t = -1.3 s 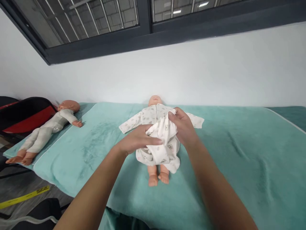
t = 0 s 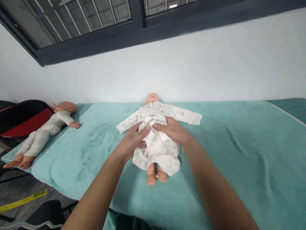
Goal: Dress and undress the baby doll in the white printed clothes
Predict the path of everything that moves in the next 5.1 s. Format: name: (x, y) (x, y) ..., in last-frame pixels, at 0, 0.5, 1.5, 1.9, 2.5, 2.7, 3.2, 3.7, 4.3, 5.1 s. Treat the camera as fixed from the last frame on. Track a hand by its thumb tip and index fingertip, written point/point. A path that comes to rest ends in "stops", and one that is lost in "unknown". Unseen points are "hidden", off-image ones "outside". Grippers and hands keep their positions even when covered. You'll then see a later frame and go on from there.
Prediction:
white printed baby pants: (156, 146) (156, 145) (160, 147) (141, 142) (140, 160) (147, 166) (154, 165) (157, 176) (162, 168) (165, 158)
left hand: (155, 128)/(153, 132) (145, 129)/(146, 122) (148, 143)/(153, 133) unknown
right hand: (151, 127)/(149, 124) (152, 137)/(147, 129) (157, 119)/(150, 117) (156, 146)/(147, 139) (167, 147)/(148, 130) (159, 156)/(149, 141) (162, 160)/(154, 151) (166, 182)/(165, 176) (174, 165)/(171, 163) (175, 145)/(172, 144)

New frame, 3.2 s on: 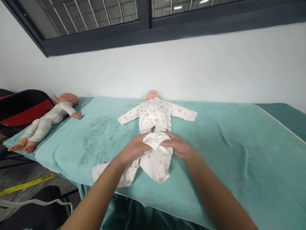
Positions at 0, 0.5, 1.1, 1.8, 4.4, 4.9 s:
white printed baby pants: (151, 157) (150, 171) (153, 164) (157, 151) (156, 137) (156, 132)
left hand: (157, 148)/(160, 140) (147, 157)/(155, 154) (157, 155)/(160, 146) (164, 144)/(166, 130) (152, 123)/(152, 120) (157, 118)/(153, 118)
right hand: (159, 144)/(153, 139) (161, 164)/(161, 161) (169, 150)/(166, 150) (171, 135)/(168, 135) (171, 127)/(169, 122) (163, 115)/(162, 112)

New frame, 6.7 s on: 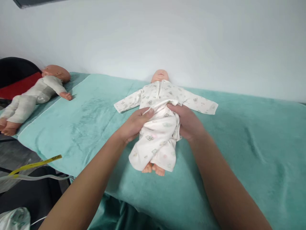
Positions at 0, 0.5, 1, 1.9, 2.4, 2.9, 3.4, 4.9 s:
white printed baby pants: (156, 137) (157, 140) (157, 140) (146, 164) (148, 155) (143, 155) (145, 159) (144, 148)
left hand: (159, 114)/(161, 113) (154, 121)/(157, 120) (151, 113)/(155, 115) (134, 176)/(132, 164) (133, 157)/(135, 149) (134, 146)/(129, 145) (139, 168)/(134, 146) (129, 140)/(130, 144)
right hand: (166, 105)/(158, 102) (160, 122)/(152, 116) (157, 129)/(148, 121) (150, 144)/(148, 144) (150, 145)/(148, 144) (145, 149)/(146, 146) (146, 148)/(147, 144) (150, 133)/(143, 128)

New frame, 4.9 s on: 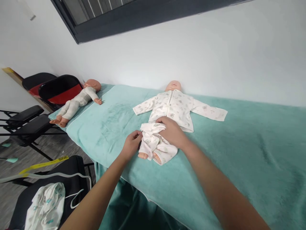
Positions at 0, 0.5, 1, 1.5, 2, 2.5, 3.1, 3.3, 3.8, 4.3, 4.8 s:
white printed baby pants: (155, 144) (158, 143) (160, 143) (160, 143) (157, 144) (157, 143) (160, 132) (161, 130) (163, 128) stops
white printed baby shirt: (172, 108) (172, 108) (171, 104) (192, 106) stops
baby doll in printed shirt: (169, 114) (169, 114) (169, 114) (169, 114) (169, 114) (169, 114) (169, 114) (169, 114) (169, 114) (169, 114) (170, 105)
left hand: (144, 134)/(144, 139) (141, 131)/(141, 133) (160, 123)/(160, 116) (132, 119)/(131, 119) (145, 131)/(147, 130) (148, 125)/(144, 127) (155, 106)/(152, 108) (156, 100)/(152, 102) (158, 98)/(158, 101) (158, 98)/(158, 100) (156, 106)/(156, 108)
right hand: (161, 130)/(155, 126) (161, 126)/(157, 120) (166, 122)/(169, 119) (223, 134)/(227, 134) (174, 138)/(175, 137) (174, 135)/(177, 137) (176, 111)/(179, 115) (180, 105)/(182, 109) (179, 100)/(181, 101) (182, 100)/(183, 103) (181, 104)/(183, 110)

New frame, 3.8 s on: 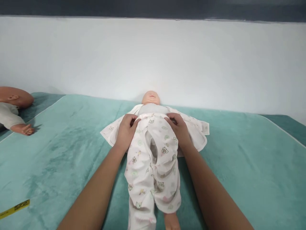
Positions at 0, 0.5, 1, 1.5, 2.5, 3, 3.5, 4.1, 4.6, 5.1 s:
white printed baby pants: (153, 163) (153, 165) (153, 164) (158, 163) (160, 163) (158, 164) (153, 163) (152, 163) (154, 162) (155, 161)
left hand: (139, 120)/(139, 122) (138, 118)/(138, 120) (137, 131)/(138, 132) (136, 136)/(139, 127) (139, 127)/(139, 126) (138, 129)/(136, 129) (138, 124)/(139, 124) (134, 125)/(135, 123) (134, 123)/(135, 123) (131, 118)/(133, 120)
right hand: (167, 119)/(168, 120) (168, 118)/(169, 121) (169, 125)/(171, 131) (171, 131)/(169, 129) (169, 126)/(169, 123) (164, 129)/(162, 119) (162, 131)/(161, 126) (166, 132)/(163, 128) (169, 127)/(167, 124) (170, 122)/(170, 126)

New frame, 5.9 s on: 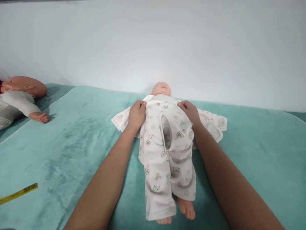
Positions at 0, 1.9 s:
left hand: (145, 103)/(147, 108) (145, 118)/(148, 113)
right hand: (178, 104)/(178, 109) (183, 118)/(180, 115)

